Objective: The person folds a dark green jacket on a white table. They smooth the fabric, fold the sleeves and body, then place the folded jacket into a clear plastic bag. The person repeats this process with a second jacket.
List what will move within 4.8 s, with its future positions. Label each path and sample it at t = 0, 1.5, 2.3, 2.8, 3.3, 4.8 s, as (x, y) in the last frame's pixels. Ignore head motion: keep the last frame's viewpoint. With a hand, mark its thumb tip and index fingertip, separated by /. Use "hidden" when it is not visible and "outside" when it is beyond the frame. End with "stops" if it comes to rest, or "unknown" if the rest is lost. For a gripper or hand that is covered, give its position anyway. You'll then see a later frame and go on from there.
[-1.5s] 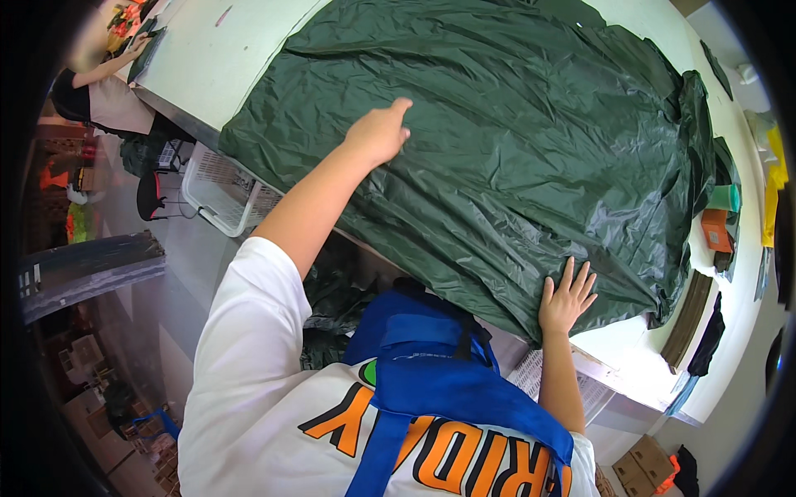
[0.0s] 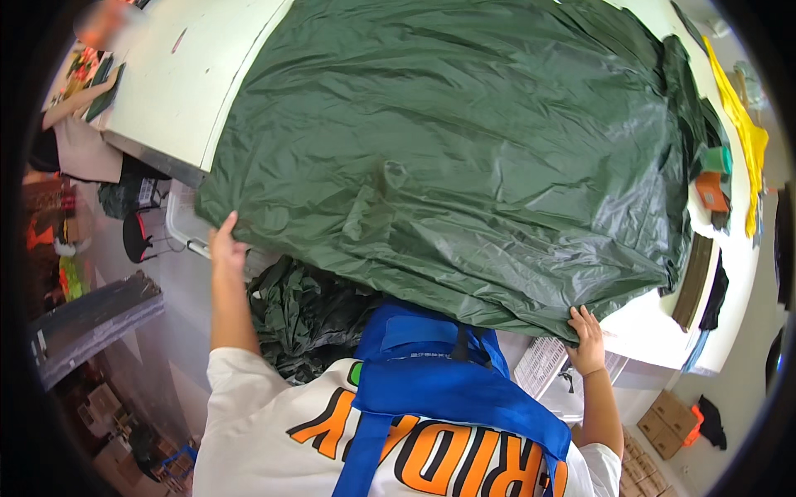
dark green jacket: (454, 162) (535, 170) (568, 183) (578, 175) (583, 177) (485, 160)
right hand: (568, 344)/(573, 324) (653, 302)/(653, 293) (667, 230)/(668, 217) (727, 134)/(722, 123) (632, 214)/(645, 180) (621, 152)/(631, 136)

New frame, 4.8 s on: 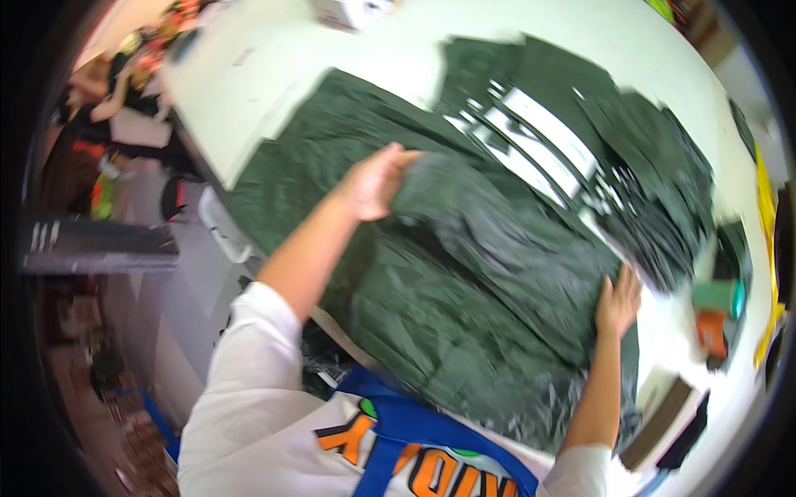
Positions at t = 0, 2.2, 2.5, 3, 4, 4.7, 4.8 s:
dark green jacket: (442, 261) (408, 318) (436, 341) (478, 371) (389, 291) (382, 276) (383, 288)
left hand: (416, 161)/(429, 157) (319, 304)/(313, 303) (372, 323)/(384, 291) (383, 317)/(401, 289) (306, 210)/(301, 181) (269, 141)/(255, 135) (257, 178)/(244, 169)
right hand: (610, 281)/(629, 266) (519, 454)/(521, 449) (508, 448)/(510, 442) (616, 422)/(625, 408) (475, 379)/(499, 357) stops

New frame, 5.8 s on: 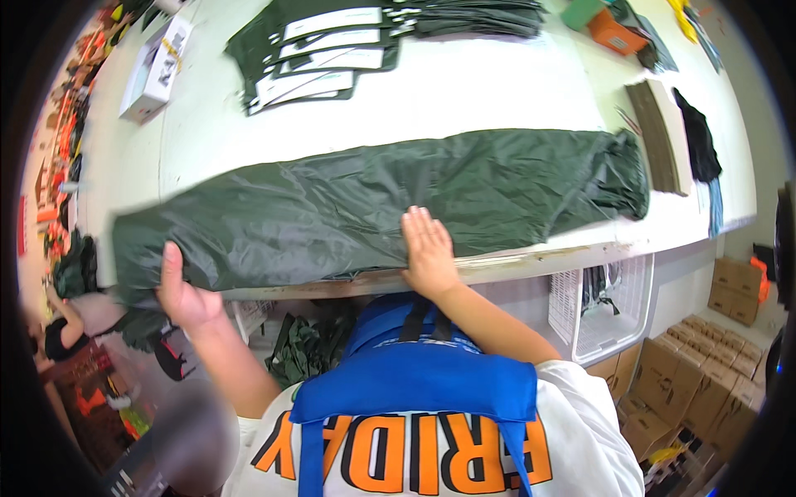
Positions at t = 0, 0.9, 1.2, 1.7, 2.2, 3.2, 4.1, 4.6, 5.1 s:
dark green jacket: (392, 205) (545, 173) (540, 175) (475, 176) (489, 182) (561, 175) (613, 174) (617, 171) (596, 174)
left hand: (182, 247)/(182, 218) (435, 197)/(428, 153) (419, 140)/(400, 138) (344, 168)/(331, 152) (413, 250)/(421, 199) (607, 129)/(612, 124) (619, 127)/(635, 123) (633, 118)/(638, 104) (597, 119)/(615, 121)
right hand: (402, 271)/(408, 216) (402, 259)/(396, 243) (399, 251)/(399, 242) (598, 182)/(607, 171) (614, 164)/(615, 171) (622, 210)/(628, 207) (633, 231)/(642, 221) (644, 233)/(659, 230) (605, 232)/(617, 202)

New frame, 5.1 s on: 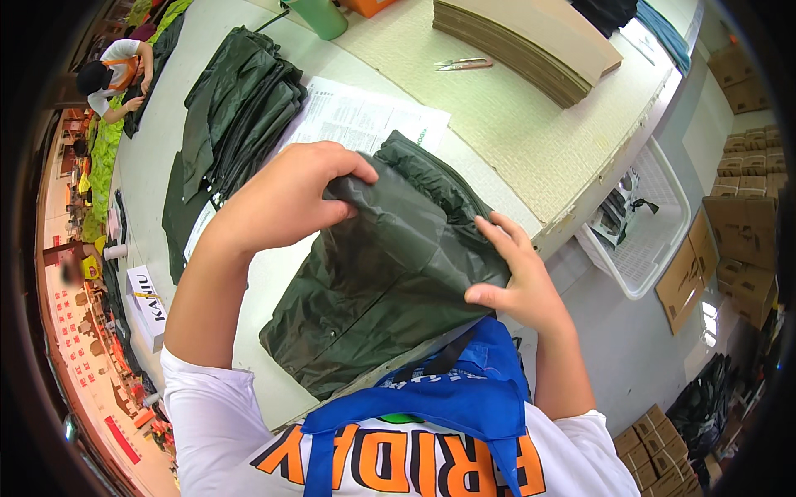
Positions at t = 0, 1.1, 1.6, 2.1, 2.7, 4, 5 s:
dark green jacket: (392, 261) (366, 276) (361, 284) (361, 285) (353, 288) (403, 222) (336, 284)
left hand: (340, 207)/(367, 173) (324, 298)/(291, 270) (340, 385)/(319, 365) (341, 386)/(322, 365) (305, 319)/(285, 302) (392, 294)/(340, 267) (353, 341)/(358, 316)
right hand: (462, 298)/(485, 219) (444, 184)/(454, 139) (495, 231)/(492, 210) (517, 210)/(508, 190) (406, 182)/(394, 149) (405, 252)/(383, 249) (411, 355)/(412, 325)

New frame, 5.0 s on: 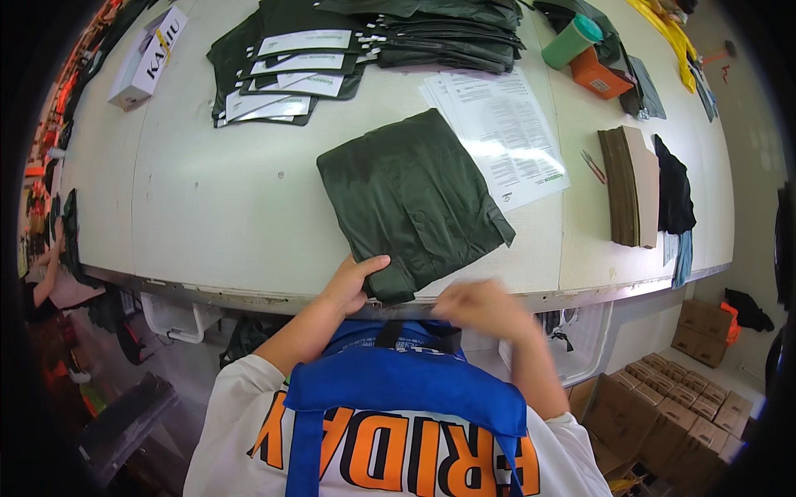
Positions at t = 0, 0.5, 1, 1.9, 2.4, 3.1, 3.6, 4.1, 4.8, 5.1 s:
dark green jacket: (413, 201) (410, 219) (383, 226) (354, 291) (378, 261) (408, 212) (405, 252) (388, 276) (405, 318) (387, 304)
dark green pouch with white label: (305, 21) (305, 21) (305, 21) (305, 21) (320, 16) (313, 197) (322, 222) (321, 214) (312, 223) (299, 223)
left hand: (389, 257)/(390, 240) (369, 251)/(379, 240) (398, 278)/(394, 269) (339, 254)/(349, 249) (285, 45)/(265, 48) (304, 272)/(285, 256) (325, 282)/(333, 273) (313, 254)/(324, 244) (376, 282)/(372, 274) (380, 236)/(376, 231)
right hand: (445, 308)/(446, 285) (468, 239)/(457, 238) (430, 256)/(441, 220) (417, 319)/(409, 251) (422, 299)/(434, 257) (429, 262)/(447, 230) (439, 301)/(449, 264) (424, 311)/(438, 275) (403, 301)/(427, 260) (395, 300)/(409, 254)

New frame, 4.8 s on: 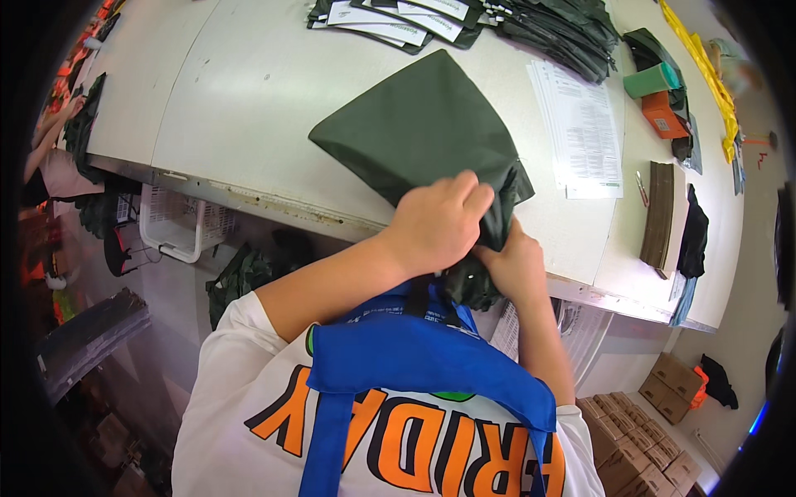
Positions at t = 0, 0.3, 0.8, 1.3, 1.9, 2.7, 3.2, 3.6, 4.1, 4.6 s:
dark green jacket: (473, 267) (459, 249) (481, 233) (475, 213) (456, 220) (433, 226) (437, 244) (430, 237) (420, 217) (445, 173)
dark green pouch with white label: (423, 139) (401, 138) (495, 130) (480, 137) (460, 137) (425, 128) (443, 148) (427, 140) (456, 141) (473, 182)
left hand: (471, 217)/(475, 206) (488, 172)/(486, 166) (421, 198)/(413, 145) (426, 240)/(439, 199) (422, 216)/(423, 171) (424, 223)/(406, 178) (410, 247)/(411, 198) (405, 236)/(395, 193) (395, 171)/(420, 133) (434, 189)/(425, 157)
right hand: (479, 248)/(506, 214) (469, 245)/(493, 203) (500, 199)/(505, 183) (506, 169)/(506, 160) (485, 166)/(487, 142) (434, 173)/(434, 141) (424, 170)/(435, 142) (414, 168)/(425, 139) (493, 160)/(513, 123) (480, 141)/(494, 124)

